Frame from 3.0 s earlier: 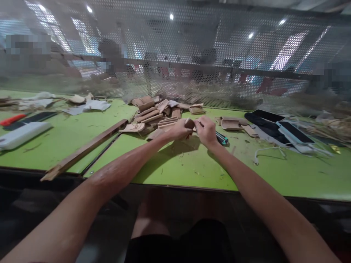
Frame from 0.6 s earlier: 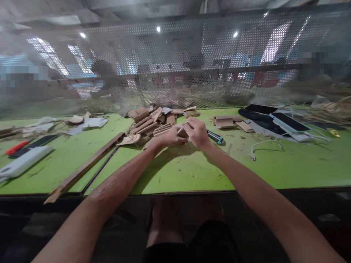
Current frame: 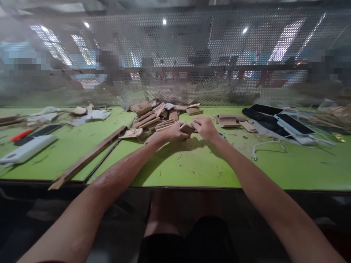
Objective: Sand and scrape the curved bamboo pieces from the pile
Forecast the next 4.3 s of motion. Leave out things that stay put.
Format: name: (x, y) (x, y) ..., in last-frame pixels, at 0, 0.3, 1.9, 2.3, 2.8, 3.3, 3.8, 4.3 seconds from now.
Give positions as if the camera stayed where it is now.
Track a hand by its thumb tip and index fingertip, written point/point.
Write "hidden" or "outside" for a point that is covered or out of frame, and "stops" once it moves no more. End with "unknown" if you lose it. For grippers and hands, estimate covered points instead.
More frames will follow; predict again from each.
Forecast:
left hand: (190, 138)/(190, 134) (190, 138)/(190, 134) (191, 138)/(191, 134) (192, 136)/(194, 121) (192, 132)/(184, 125) (190, 131)/(186, 127) (195, 131)/(193, 129) (195, 131)/(193, 130)
right hand: (188, 121)/(197, 128) (188, 123)/(197, 128) (195, 121)/(202, 126) (195, 121)/(199, 126) (196, 119)/(198, 124) (192, 124)/(194, 125) (191, 121)/(188, 118) (190, 123)/(185, 121)

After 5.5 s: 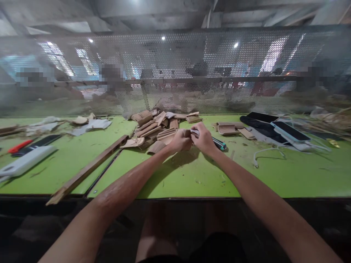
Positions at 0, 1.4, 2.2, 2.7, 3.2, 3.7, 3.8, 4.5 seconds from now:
right hand: (192, 135)/(190, 131) (199, 128)/(200, 131) (196, 131)/(198, 132) (202, 124)/(204, 132) (202, 125)/(196, 126) (195, 127)/(192, 129) (195, 127)/(194, 129) (194, 129)/(191, 132)

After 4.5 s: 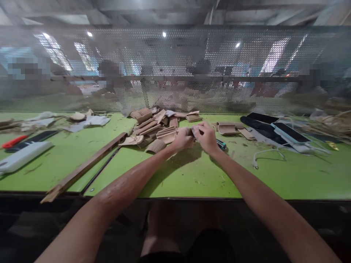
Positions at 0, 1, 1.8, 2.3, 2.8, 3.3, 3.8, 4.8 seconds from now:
small gray sandpaper piece: (197, 131) (200, 134) (199, 136) (202, 131) (200, 132) (199, 138) (200, 137) (201, 134)
right hand: (195, 127)/(192, 131) (198, 130)/(202, 131) (192, 132)/(197, 134) (198, 126)/(201, 128) (196, 129)/(200, 133) (193, 135)/(196, 137) (196, 133)/(199, 136) (197, 132)/(198, 133)

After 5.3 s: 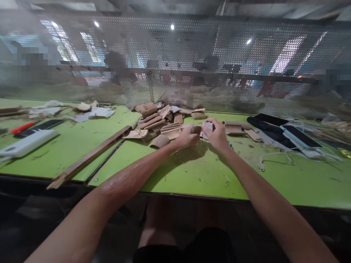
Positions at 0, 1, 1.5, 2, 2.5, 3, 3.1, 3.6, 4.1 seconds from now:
small gray sandpaper piece: (207, 129) (203, 128) (205, 125) (200, 123) stops
right hand: (203, 127)/(204, 124) (200, 129)/(201, 131) (202, 127)/(205, 129) (197, 124)/(200, 126) (197, 126)/(196, 129) (197, 126)/(199, 130) (198, 126)/(199, 130) (198, 124)/(202, 128) (199, 123)/(204, 128)

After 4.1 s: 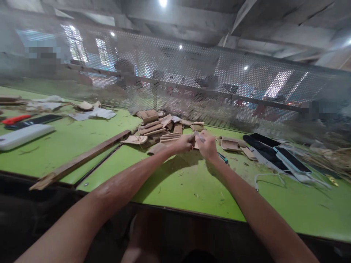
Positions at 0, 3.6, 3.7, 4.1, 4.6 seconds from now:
small gray sandpaper piece: (199, 137) (200, 145) (200, 145) (197, 143) (204, 133)
left hand: (191, 146)/(193, 145) (197, 141)/(197, 141) (197, 141)/(198, 140) stops
right hand: (198, 135)/(202, 140) outside (147, 205)/(148, 217) (197, 145)/(193, 141) (206, 132)/(205, 129)

